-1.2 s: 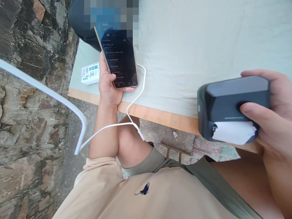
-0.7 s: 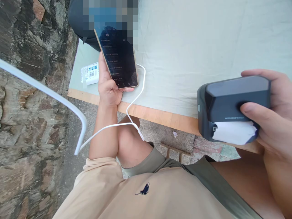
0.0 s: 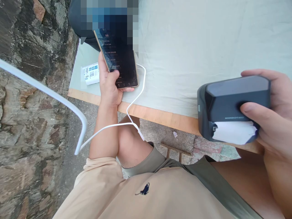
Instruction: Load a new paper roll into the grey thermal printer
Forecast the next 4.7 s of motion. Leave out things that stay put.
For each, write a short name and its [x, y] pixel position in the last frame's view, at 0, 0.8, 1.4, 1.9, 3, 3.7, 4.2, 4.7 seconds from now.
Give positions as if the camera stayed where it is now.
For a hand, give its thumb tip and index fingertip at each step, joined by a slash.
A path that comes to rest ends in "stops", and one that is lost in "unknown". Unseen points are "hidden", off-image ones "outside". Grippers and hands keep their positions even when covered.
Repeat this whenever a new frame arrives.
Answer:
smartphone with gold edge: [118, 56] [120, 56] [120, 57] [120, 57] [120, 56] [121, 56] [120, 80] [121, 80]
left hand: [120, 76]/[102, 46] [121, 76]/[110, 48] [118, 70]/[109, 49] [120, 79]/[101, 45] [115, 75]/[108, 49] [120, 72]/[112, 52] [102, 76]/[113, 74] [105, 75]/[109, 70]
right hand: [234, 97]/[240, 73] [232, 100]/[238, 74] [234, 98]/[239, 74] [231, 100]/[238, 74] [233, 98]/[238, 73] [234, 96]/[239, 74] [235, 105]/[240, 76] [233, 104]/[240, 75]

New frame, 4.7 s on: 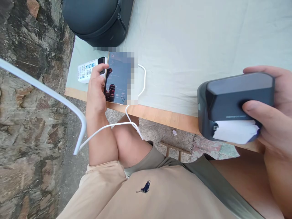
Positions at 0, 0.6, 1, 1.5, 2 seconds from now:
left hand: [102, 73]/[107, 68] [101, 75]/[101, 65] [107, 80]/[101, 65] [110, 85]/[100, 65] [104, 81]/[100, 65]

